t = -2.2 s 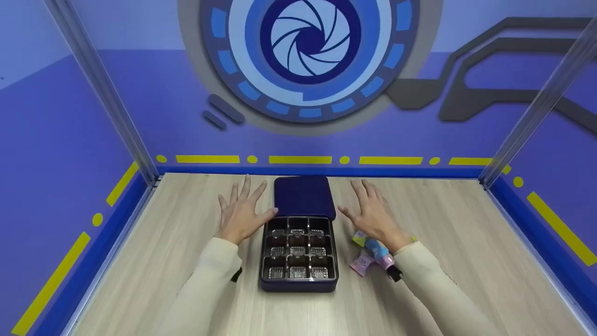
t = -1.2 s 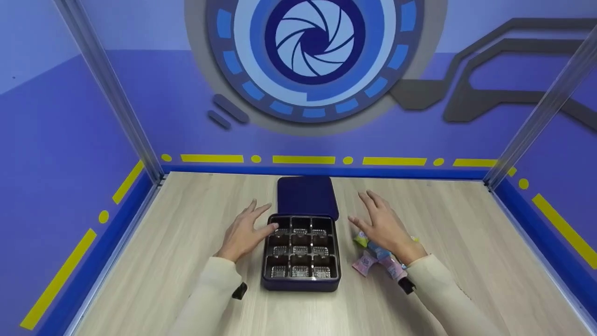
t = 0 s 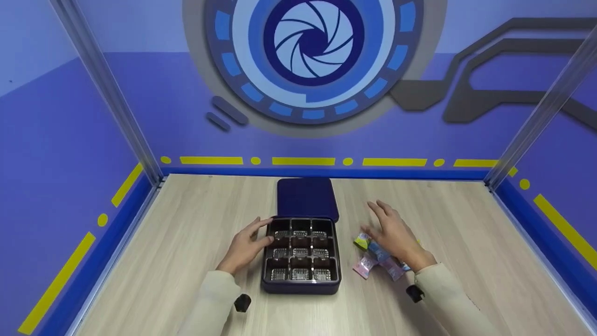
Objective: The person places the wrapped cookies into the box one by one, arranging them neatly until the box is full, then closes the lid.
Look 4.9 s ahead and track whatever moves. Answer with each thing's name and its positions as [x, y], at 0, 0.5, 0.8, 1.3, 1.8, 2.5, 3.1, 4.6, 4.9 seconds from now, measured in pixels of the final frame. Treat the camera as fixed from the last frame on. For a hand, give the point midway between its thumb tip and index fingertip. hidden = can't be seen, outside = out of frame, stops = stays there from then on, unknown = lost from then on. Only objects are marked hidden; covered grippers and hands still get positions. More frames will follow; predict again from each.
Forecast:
right hand: [369, 217] [375, 221] [379, 223] [383, 226] [387, 233] [386, 240] [387, 239] [387, 233] [387, 231]

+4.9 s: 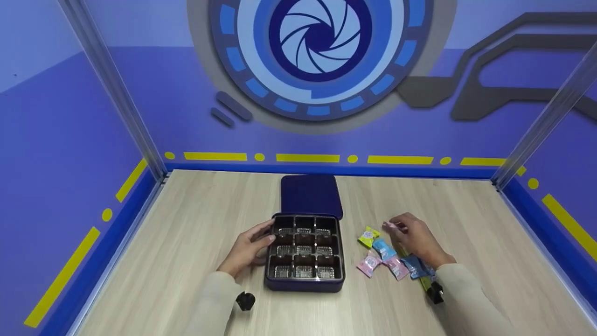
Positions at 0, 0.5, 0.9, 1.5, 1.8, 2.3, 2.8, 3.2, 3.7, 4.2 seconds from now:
pink wrapped cookie: [391, 227] [389, 227] [387, 226] [382, 222] [379, 221] [370, 219] [360, 219] [354, 219] [347, 221] [336, 226]
right hand: [392, 229] [391, 229] [389, 228] [385, 226] [381, 223] [371, 222] [364, 222] [359, 222] [352, 225] [341, 228]

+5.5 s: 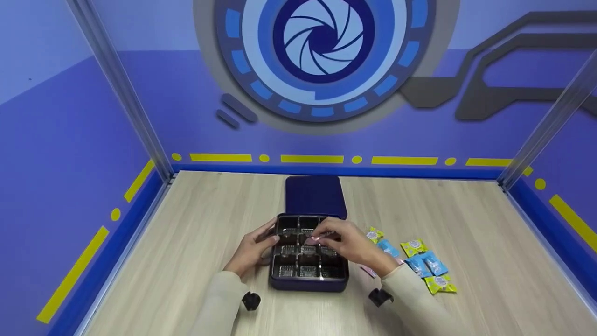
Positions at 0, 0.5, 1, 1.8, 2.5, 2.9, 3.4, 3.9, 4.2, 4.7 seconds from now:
pink wrapped cookie: [312, 241] [303, 248] [293, 252] [284, 262] stops
right hand: [318, 242] [309, 248] [299, 253] [288, 263] [284, 266] stops

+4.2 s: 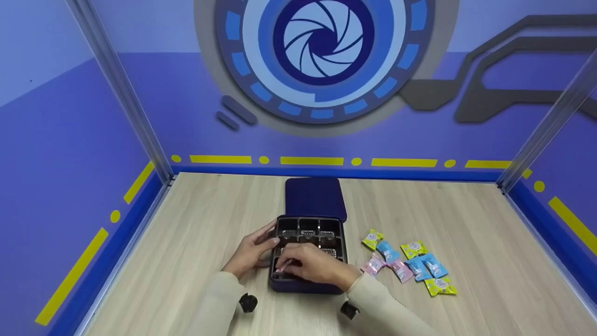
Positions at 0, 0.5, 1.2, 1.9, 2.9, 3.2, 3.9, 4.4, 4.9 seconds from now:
right hand: [284, 272] [284, 270] [290, 264] [312, 261] [338, 260] [349, 260] [365, 267] [372, 270] [375, 272]

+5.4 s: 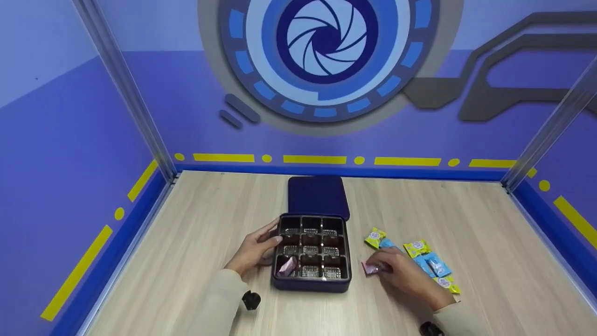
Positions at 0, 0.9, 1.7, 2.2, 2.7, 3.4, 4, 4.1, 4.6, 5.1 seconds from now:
pink wrapped cookie: [372, 268] [371, 266] [367, 255] [364, 250] [358, 250] [345, 247] [333, 248] [331, 248] [326, 249] [322, 250]
right hand: [376, 271] [374, 269] [370, 259] [367, 254] [359, 254] [345, 251] [335, 252] [334, 252] [327, 253] [324, 254]

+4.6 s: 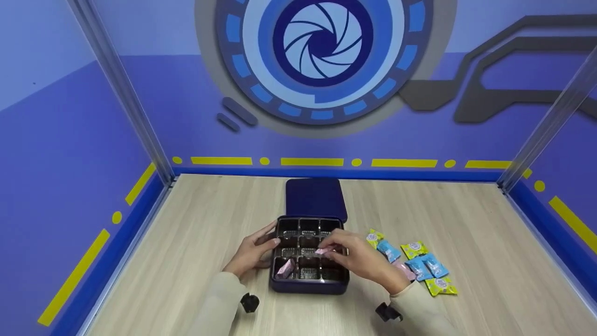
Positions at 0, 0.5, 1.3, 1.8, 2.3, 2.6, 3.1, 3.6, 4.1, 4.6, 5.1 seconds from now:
pink wrapped cookie: [323, 251] [319, 252] [311, 258] [308, 262] [308, 265] [309, 266] [308, 268] stops
right hand: [325, 255] [322, 256] [316, 259] [311, 264] [310, 268] [311, 268] stops

